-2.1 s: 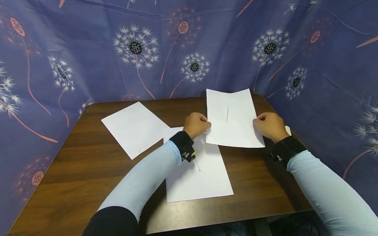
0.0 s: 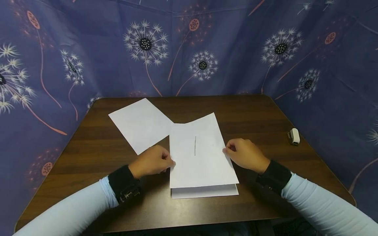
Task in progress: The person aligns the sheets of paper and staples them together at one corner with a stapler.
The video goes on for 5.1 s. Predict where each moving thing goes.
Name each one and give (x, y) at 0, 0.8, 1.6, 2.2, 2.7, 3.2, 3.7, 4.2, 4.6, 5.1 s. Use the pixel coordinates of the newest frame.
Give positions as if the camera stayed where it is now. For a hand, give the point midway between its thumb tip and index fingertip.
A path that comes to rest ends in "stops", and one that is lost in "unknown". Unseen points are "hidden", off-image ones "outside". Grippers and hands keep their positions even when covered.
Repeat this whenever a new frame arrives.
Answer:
blank white paper sheet: (141, 124) (141, 124) (141, 124) (141, 124) (141, 124) (141, 124) (140, 124) (142, 123) (141, 122) (138, 114)
left hand: (173, 168) (173, 175) (175, 176) (162, 153) (142, 134) (130, 133) (131, 130) (131, 130) (124, 128) (119, 116)
right hand: (229, 153) (230, 160) (230, 161) (217, 144) (196, 127) (179, 123) (172, 121) (168, 121) (169, 119) (165, 112)

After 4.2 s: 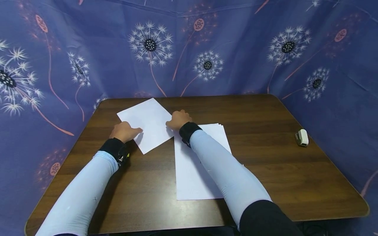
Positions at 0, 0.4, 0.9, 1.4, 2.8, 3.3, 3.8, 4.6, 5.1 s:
blank white paper sheet: (147, 124) (146, 124) (143, 116) (147, 103) (196, 119) (204, 138) (205, 152) (206, 159) (207, 160)
left hand: (136, 131) (129, 129) (124, 117) (128, 107) (173, 119) (180, 138) (183, 149) (182, 157) (180, 156)
right hand: (173, 122) (174, 120) (170, 113) (176, 106) (232, 127) (239, 147) (239, 161) (239, 171) (240, 162)

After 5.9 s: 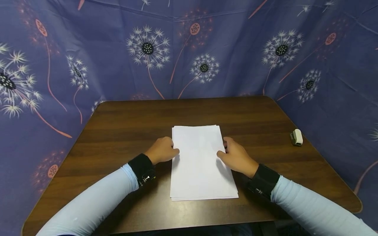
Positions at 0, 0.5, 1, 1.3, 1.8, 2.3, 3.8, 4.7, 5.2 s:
blank white paper sheet: (200, 161) (197, 158) (199, 160) (201, 161) (200, 152) (196, 128) (195, 118) (192, 142) (194, 156)
left hand: (177, 154) (178, 155) (179, 154) (178, 155) (178, 146) (178, 115) (179, 119) (174, 134) (182, 119)
right hand: (226, 145) (221, 142) (221, 139) (224, 137) (222, 131) (225, 112) (220, 115) (214, 131) (212, 142)

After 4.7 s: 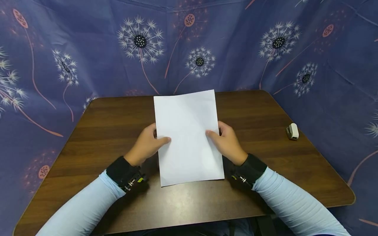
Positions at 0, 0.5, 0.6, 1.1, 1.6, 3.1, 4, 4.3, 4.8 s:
blank white paper sheet: (188, 139) (190, 154) (190, 154) (192, 160) (189, 163) (191, 166) stops
small white stapler: (292, 131) (292, 131) (292, 131) (292, 131) (292, 131) (252, 129) (220, 132) (218, 132) (215, 133)
left hand: (170, 131) (177, 116) (185, 113) (195, 120) (193, 125) (197, 127) (199, 128) stops
right hand: (211, 128) (208, 139) (208, 140) (209, 144) (231, 140) (261, 131) (227, 132) (225, 132) (222, 133)

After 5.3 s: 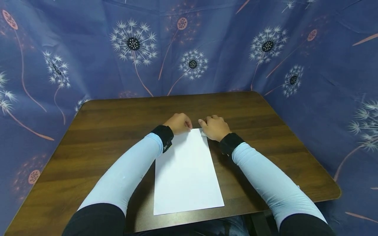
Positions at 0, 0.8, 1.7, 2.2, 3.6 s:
small white stapler: (204, 134) hidden hidden (202, 136) (213, 125)
right hand: (207, 120) (203, 121) (203, 122) (203, 120) (217, 130)

